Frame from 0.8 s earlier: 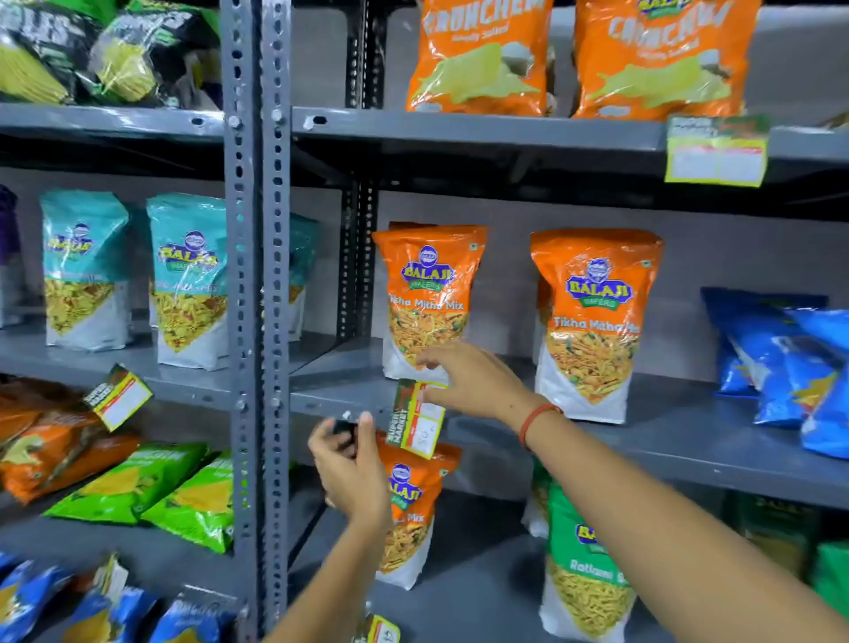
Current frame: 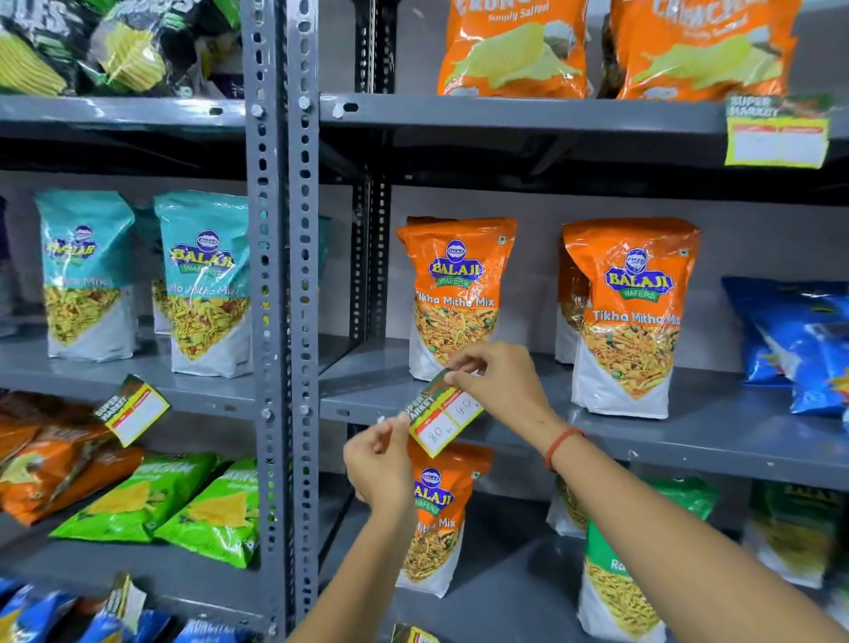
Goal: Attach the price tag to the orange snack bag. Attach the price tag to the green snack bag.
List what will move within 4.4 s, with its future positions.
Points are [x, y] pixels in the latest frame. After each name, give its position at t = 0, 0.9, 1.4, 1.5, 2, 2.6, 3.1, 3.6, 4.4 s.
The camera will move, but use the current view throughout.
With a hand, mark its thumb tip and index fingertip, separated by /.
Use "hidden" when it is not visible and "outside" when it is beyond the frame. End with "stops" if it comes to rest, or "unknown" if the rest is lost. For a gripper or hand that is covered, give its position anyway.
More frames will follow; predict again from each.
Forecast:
yellow and green price tag: [442, 414] [433, 452] [435, 441] [434, 441] [429, 442] hidden hidden hidden hidden
left hand: [403, 405]/[405, 420] [404, 428]/[396, 437] [406, 412]/[397, 421] [409, 411]/[395, 419] [394, 409]/[339, 422] outside outside outside outside
right hand: [446, 374]/[448, 371] [464, 437]/[469, 438] [466, 418]/[470, 423] [465, 418]/[472, 414] [493, 422]/[516, 395] outside outside outside outside

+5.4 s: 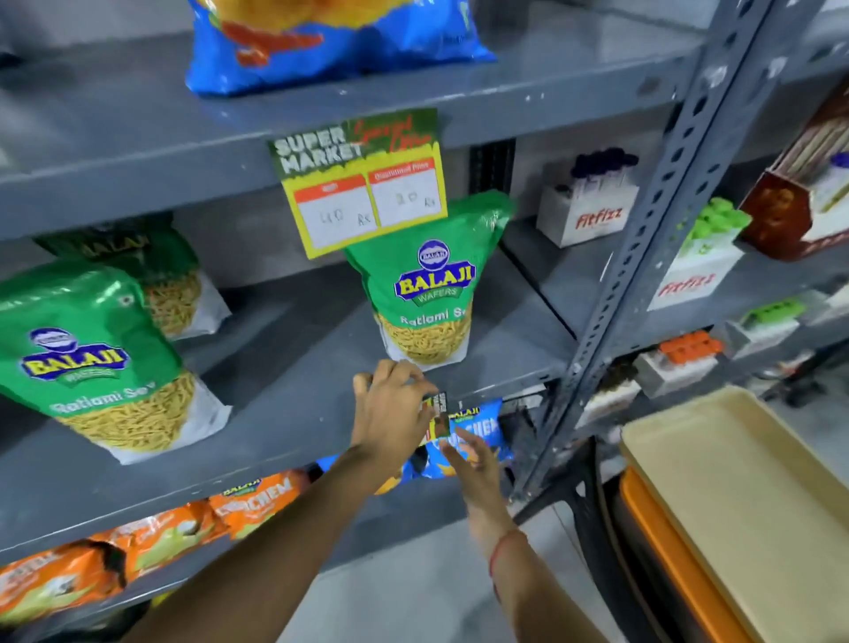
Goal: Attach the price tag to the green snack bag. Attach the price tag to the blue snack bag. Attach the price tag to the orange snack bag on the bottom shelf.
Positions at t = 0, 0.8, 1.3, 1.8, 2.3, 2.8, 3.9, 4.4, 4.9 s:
yellow and green price tag: [435, 418] [435, 425] [430, 438] [431, 419] [391, 442] hidden hidden hidden hidden
left hand: [433, 415]/[435, 399] [409, 418]/[402, 423] [404, 451]/[404, 454] [402, 422]/[393, 425] [194, 476]/[168, 472] outside outside outside outside
right hand: [433, 442]/[448, 435] [455, 411]/[458, 408] [457, 424]/[459, 426] [455, 404]/[477, 392] [261, 442]/[272, 422] outside outside outside outside

